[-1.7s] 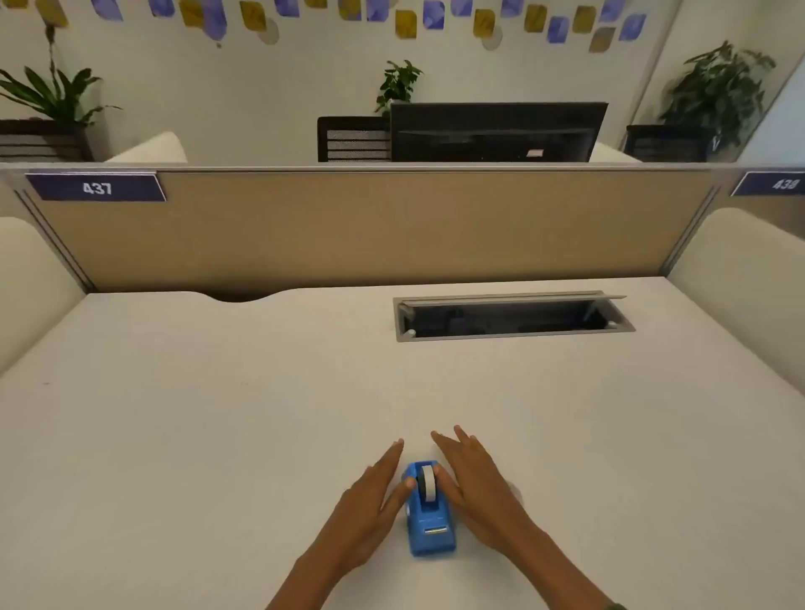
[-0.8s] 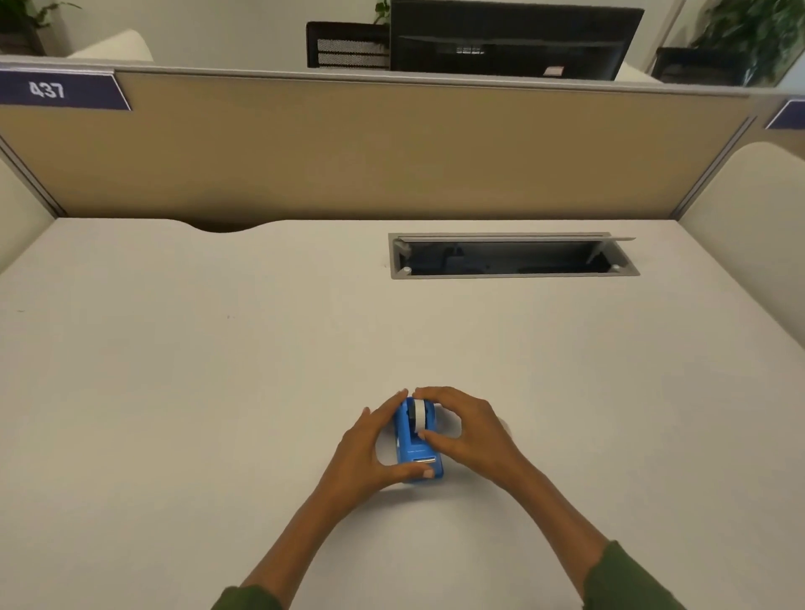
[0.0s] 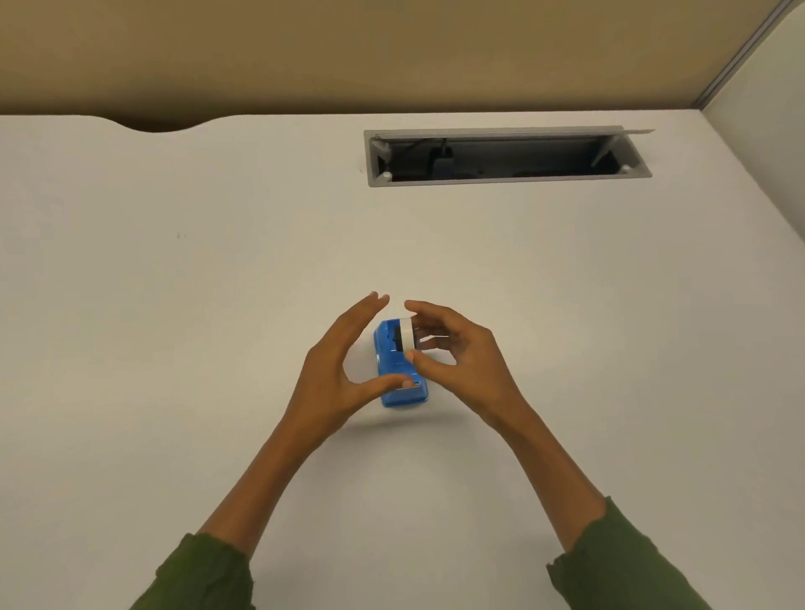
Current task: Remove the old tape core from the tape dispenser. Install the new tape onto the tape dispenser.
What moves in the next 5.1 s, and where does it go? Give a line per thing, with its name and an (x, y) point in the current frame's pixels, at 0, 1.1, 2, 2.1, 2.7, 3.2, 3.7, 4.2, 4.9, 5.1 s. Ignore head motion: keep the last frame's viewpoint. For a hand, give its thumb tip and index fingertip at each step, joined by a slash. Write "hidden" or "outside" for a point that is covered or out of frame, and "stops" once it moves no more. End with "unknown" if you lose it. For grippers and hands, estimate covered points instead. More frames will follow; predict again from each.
empty white tape core: (406, 333) (403, 322) (389, 276) stops
black plastic spindle: (398, 336) (389, 322) (389, 319) (390, 322) (395, 323) (392, 324) (392, 329) stops
clear tape roll: (484, 351) (484, 351) (484, 351) (484, 351) (452, 309) (407, 322) (396, 335) stops
left hand: (412, 376)/(389, 298) (401, 335)/(394, 315) (389, 334)/(384, 310) (390, 336)/(385, 313) (393, 343)/(388, 313) (388, 335)/(391, 310) (387, 346)/(387, 320) (393, 337)/(355, 302) (389, 341)/(359, 311) (389, 341)/(365, 311)
right hand: (407, 351)/(407, 309) (403, 341)/(396, 305) (410, 285)/(413, 255) (439, 291)/(449, 278) (442, 336)/(453, 291) (401, 356)/(399, 297) (391, 363)/(391, 308) (394, 353)/(399, 303) (393, 354)/(396, 309) (392, 351)/(394, 309)

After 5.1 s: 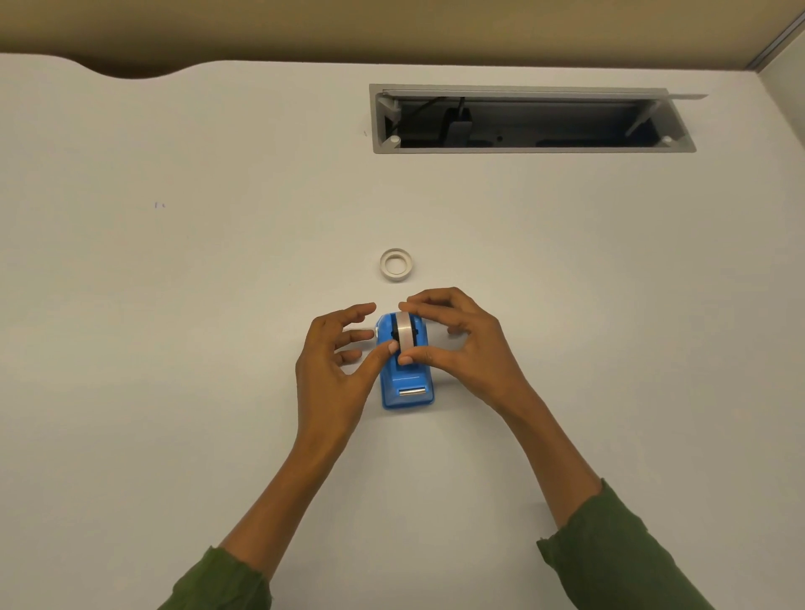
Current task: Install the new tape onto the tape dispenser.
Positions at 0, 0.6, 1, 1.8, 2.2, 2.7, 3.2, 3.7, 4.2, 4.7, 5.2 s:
left hand: (394, 341)/(368, 305) (405, 363)/(390, 310) (406, 359)/(391, 310) (413, 362)/(395, 305) (410, 356)/(387, 307) (411, 358)/(387, 306) (411, 358)/(392, 309) stops
right hand: (397, 351)/(400, 302) (402, 338)/(408, 310) (406, 328)/(407, 305) (407, 334)/(405, 314) (411, 314)/(410, 301) (407, 316)/(402, 308) (406, 329)/(405, 307) (409, 331)/(408, 313) (410, 322)/(406, 312) (409, 316)/(407, 307) (405, 336)/(403, 309)

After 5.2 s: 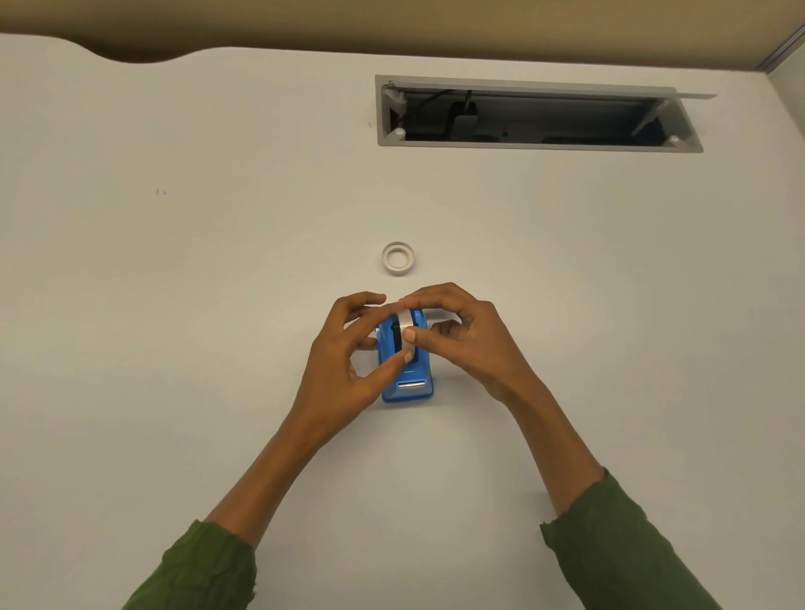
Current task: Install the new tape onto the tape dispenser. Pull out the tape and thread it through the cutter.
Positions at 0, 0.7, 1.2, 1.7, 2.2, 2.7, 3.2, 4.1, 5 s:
left hand: (409, 351)/(397, 305) (409, 350)/(397, 302) (410, 350)/(401, 301) (410, 352)/(398, 305) (423, 416)/(391, 298) (423, 404)/(397, 302) (425, 404)/(407, 303) (417, 401)/(392, 303) (418, 401)/(390, 301)
right hand: (406, 330)/(404, 303) (405, 312)/(407, 299) (401, 323)/(401, 305) (404, 315)/(404, 311) (414, 323)/(411, 329) (417, 339)/(414, 348) (419, 352)/(415, 357) (413, 380)/(416, 373) (425, 403)/(426, 403)

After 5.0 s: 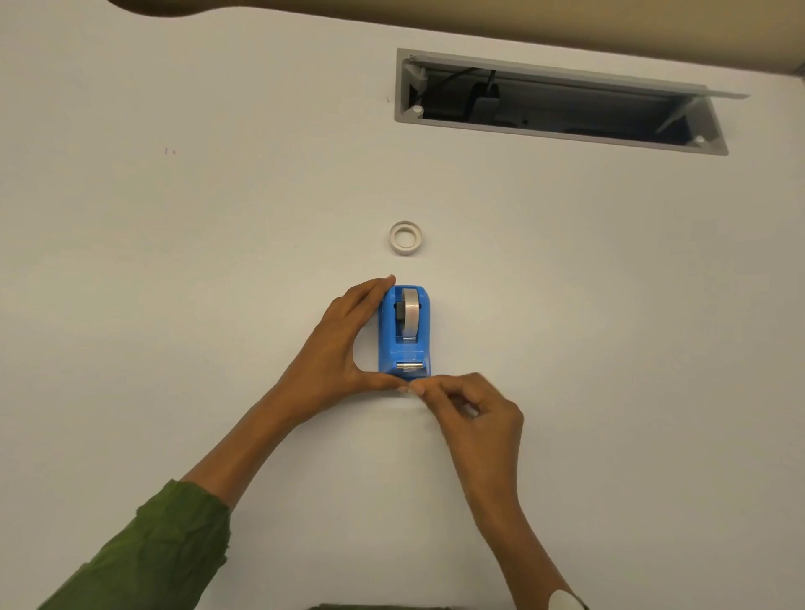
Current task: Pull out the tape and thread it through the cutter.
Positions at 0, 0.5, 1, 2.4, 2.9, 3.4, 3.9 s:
left hand: (414, 380)/(394, 278) (412, 379)/(394, 280) (414, 379)/(395, 277) (412, 377)/(393, 279) (409, 384)/(391, 278) (401, 380)/(386, 279) (391, 371)/(382, 276)
right hand: (421, 381)/(422, 383) (405, 377)/(403, 375) (416, 367)/(403, 375) (409, 377)/(404, 377) (424, 378)/(444, 340) (412, 378)/(420, 294) (411, 373)/(428, 291)

